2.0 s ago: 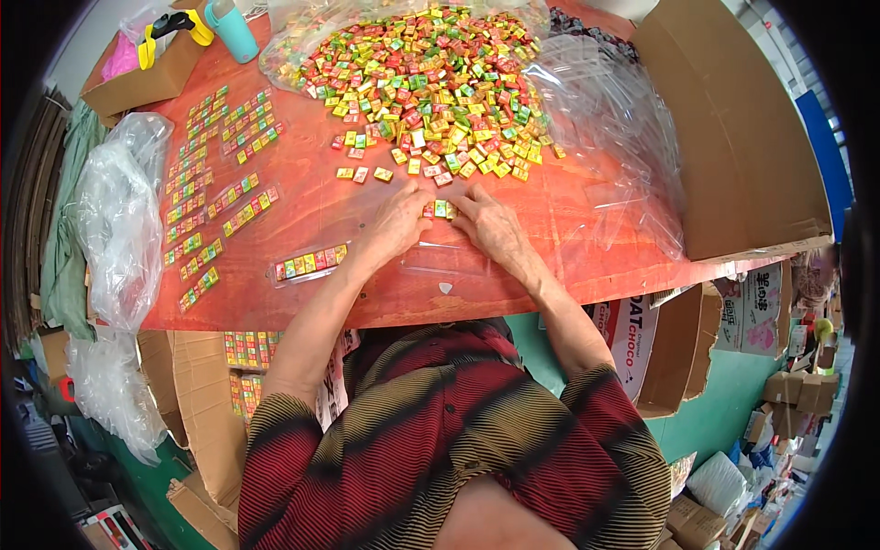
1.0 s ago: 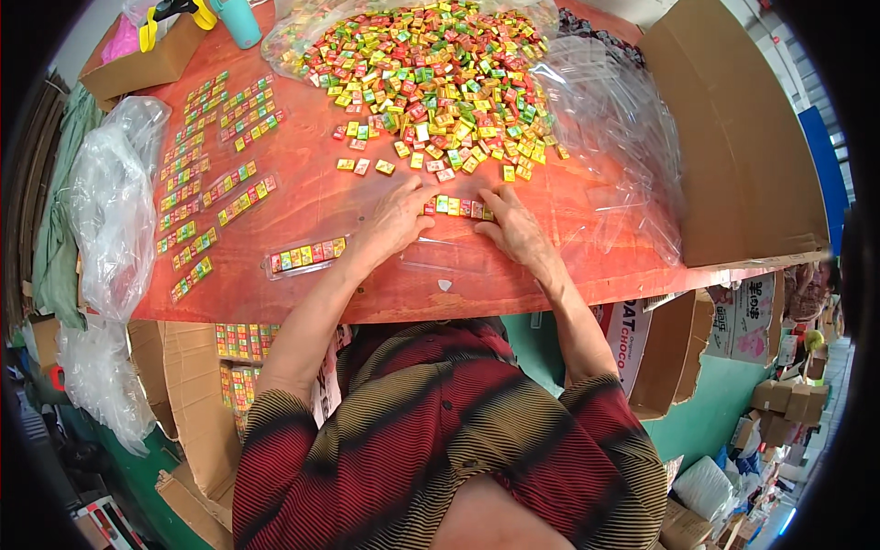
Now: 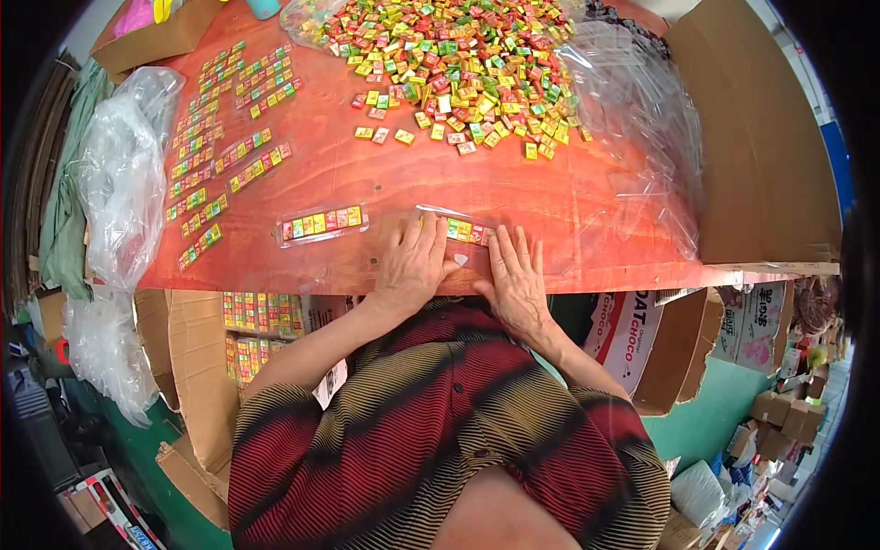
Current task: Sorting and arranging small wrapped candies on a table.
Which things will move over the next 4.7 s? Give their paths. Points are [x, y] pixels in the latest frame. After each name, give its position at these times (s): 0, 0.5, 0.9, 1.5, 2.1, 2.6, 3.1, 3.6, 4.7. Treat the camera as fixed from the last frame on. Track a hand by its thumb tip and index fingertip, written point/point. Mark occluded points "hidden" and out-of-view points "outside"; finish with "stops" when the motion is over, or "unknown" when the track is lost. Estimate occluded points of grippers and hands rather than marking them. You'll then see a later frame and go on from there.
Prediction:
clear tray of candies: [322, 223] [322, 223] [322, 221] [264, 191] [251, 147] [257, 161] stops
clear plastic candy tray: [454, 228] [446, 223] [341, 250] [284, 210] [262, 171] [267, 178] stops
row of wrapped candies: [457, 230] [445, 223] [339, 251] [282, 210] [262, 171] [267, 178] stops
clear plastic candy tray: hidden hidden hidden hidden hidden [548, 239] [502, 207] [454, 213] [412, 204]
clear plastic candy tray: hidden hidden hidden hidden hidden hidden [643, 196] [639, 196] [564, 205]
left hand: [452, 265]/[444, 224] [464, 277]/[448, 220] [396, 269]/[370, 218] [318, 201]/[291, 176] [288, 171]/[269, 148] [431, 238]/[422, 192] [479, 252]/[493, 224] [431, 244]/[440, 231] [433, 248]/[428, 209]
right hand: [481, 284]/[495, 238] [473, 285]/[485, 233] [395, 286]/[381, 248] [430, 254]/[424, 237] [421, 258]/[414, 241] [545, 243]/[568, 216] [613, 210]/[634, 204] [621, 209]/[621, 183] [548, 227]/[555, 200]

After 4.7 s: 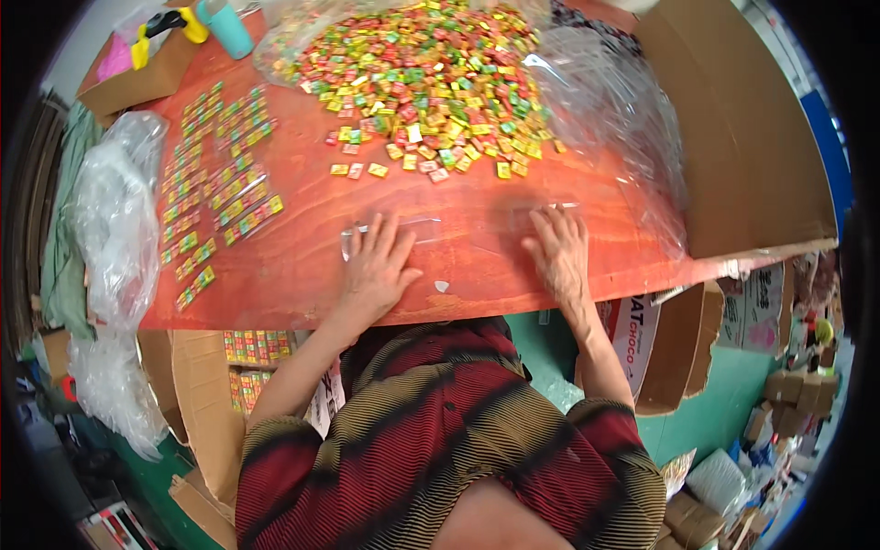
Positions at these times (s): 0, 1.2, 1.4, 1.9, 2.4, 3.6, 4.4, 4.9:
clear plastic candy tray: [390, 236] [404, 261] stops
row of wrapped candies: hidden hidden hidden [406, 214] [398, 202] [402, 208] [379, 213] [389, 211]
left hand: [419, 275]/[411, 237] [394, 221]/[387, 194] [397, 239]/[385, 219] [412, 221]/[403, 192] [410, 205]/[407, 187] [408, 216]/[409, 197] [389, 227]/[383, 199] [403, 224]/[399, 199]
right hand: [531, 242]/[536, 215] [446, 213]/[436, 199] [426, 219]/[423, 205] [454, 204]/[443, 186] [446, 193]/[444, 178] [432, 212]/[437, 195] [401, 175]/[407, 167] [425, 212]/[426, 201]

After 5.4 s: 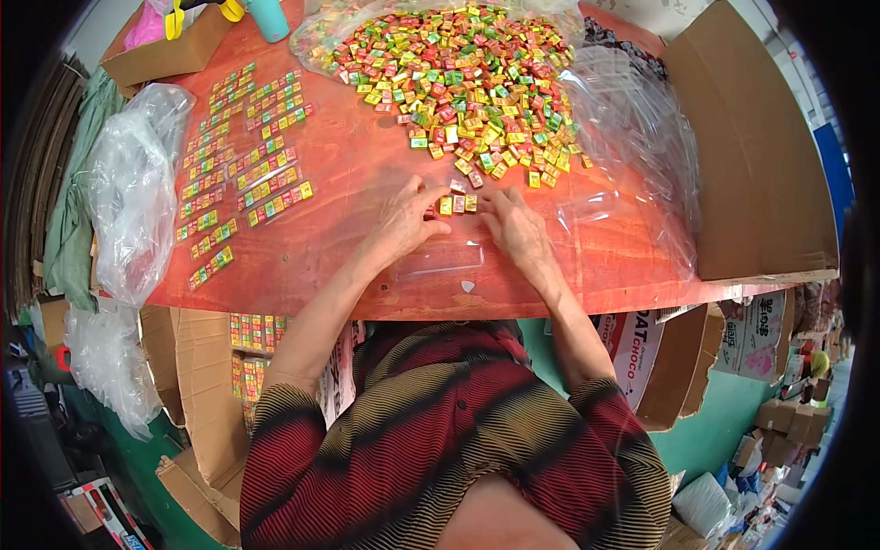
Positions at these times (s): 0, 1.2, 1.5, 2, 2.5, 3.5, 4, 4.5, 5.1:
row of wrapped candies: [443, 206] [414, 207] [422, 213] [434, 209] [440, 216] [458, 221] [457, 222] [456, 220] [429, 260]
left hand: [446, 228]/[446, 193] [409, 221]/[412, 193] [416, 233]/[417, 196] [437, 225]/[443, 195] [441, 233]/[443, 202] [455, 238]/[457, 213] [453, 239]/[456, 211] [453, 234]/[456, 212] [434, 297]/[419, 255]
right hand: [487, 216]/[487, 197] [429, 210]/[431, 205] [455, 222]/[457, 205] [464, 224]/[464, 205] [470, 232]/[463, 207] [532, 215]/[532, 201] [518, 228]/[524, 209] [478, 237]/[475, 211] [451, 311]/[461, 265]

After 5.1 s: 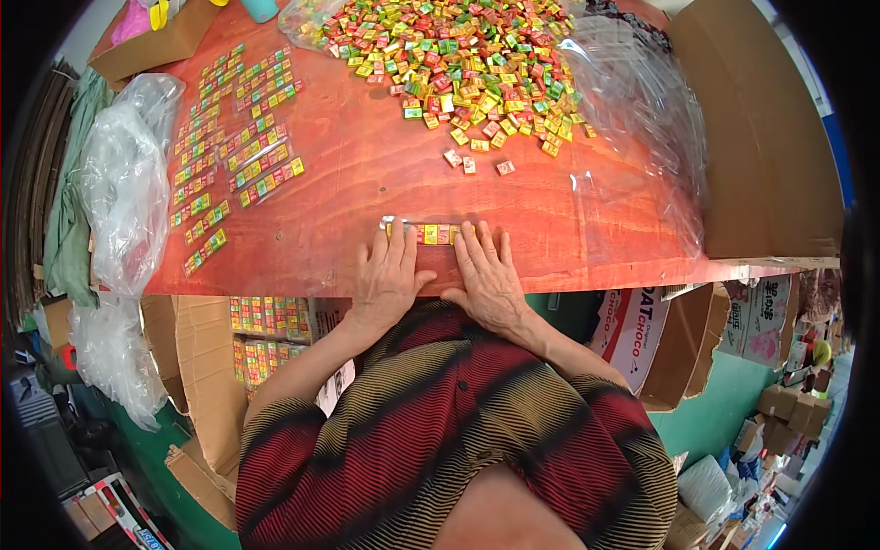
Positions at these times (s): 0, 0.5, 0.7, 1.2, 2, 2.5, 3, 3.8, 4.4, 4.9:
clear plastic candy tray: [425, 234] [365, 221] [343, 204] [343, 206] [280, 223] stops
row of wrapped candies: [425, 234] [368, 219] [343, 204] [341, 207] [280, 221] stops
clear plastic candy tray: [584, 209] [581, 210] [546, 237] [456, 243] [469, 254] stops
left hand: [431, 273]/[415, 229] [404, 244]/[392, 206] [375, 221]/[363, 189] [376, 220]/[360, 186] [312, 221]/[292, 198] [446, 241]/[449, 216] [435, 181]/[445, 162] [456, 204]/[453, 177] [438, 202]/[439, 185] [439, 207]/[436, 179]
right hand: [450, 286]/[459, 238] [562, 229]/[574, 208] [536, 242]/[537, 226] [468, 224]/[463, 203] [428, 163]/[418, 135] [494, 208]/[490, 193] [460, 193]/[455, 174] [482, 195]/[482, 182] [468, 176]/[468, 167] [488, 184]/[487, 171]

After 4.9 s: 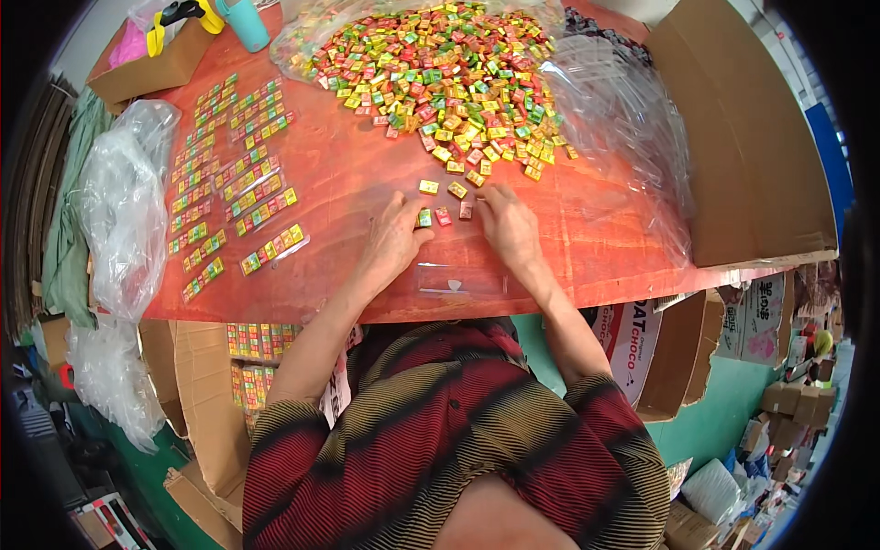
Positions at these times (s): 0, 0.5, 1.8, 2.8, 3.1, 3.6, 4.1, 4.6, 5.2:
row of wrapped candies: [424, 217] [437, 216] [453, 219] [462, 219] stops
left hand: [428, 235]/[424, 208] [456, 235]/[452, 202] [462, 234]/[459, 215] [465, 234]/[463, 213] [464, 233]/[462, 213] [462, 234]/[460, 214] [460, 233]/[460, 213] stops
right hand: [475, 211]/[473, 197] [487, 212]/[482, 189] [482, 217]/[496, 222] [522, 178]/[536, 172] [490, 224]/[486, 193] [488, 229]/[482, 204] [523, 137]/[529, 135] [527, 143]/[524, 132] [513, 143]/[526, 140]

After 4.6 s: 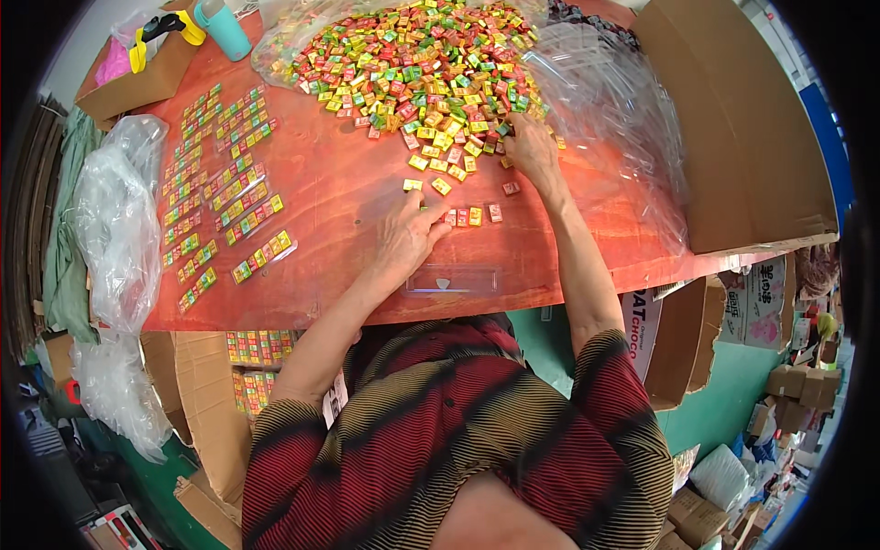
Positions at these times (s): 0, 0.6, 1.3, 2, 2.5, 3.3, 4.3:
clear plastic candy tray: [451, 280] [451, 280] [451, 280] [451, 280] [451, 280] [444, 283] [285, 270]
row of wrapped candies: [450, 217] [448, 215] [442, 217] [445, 214] [444, 217] [446, 284] [286, 270]
left hand: [449, 231]/[448, 210] [444, 229]/[442, 210] [433, 231]/[431, 211] [435, 230]/[440, 199] [432, 226]/[441, 206] [439, 314]/[437, 281] [315, 271]/[296, 239]
right hand: [515, 135]/[511, 124] [501, 135]/[514, 132] [484, 211]/[480, 196] [479, 233]/[481, 203] [471, 231]/[466, 207] [480, 323]/[486, 285] [453, 284]/[446, 263]

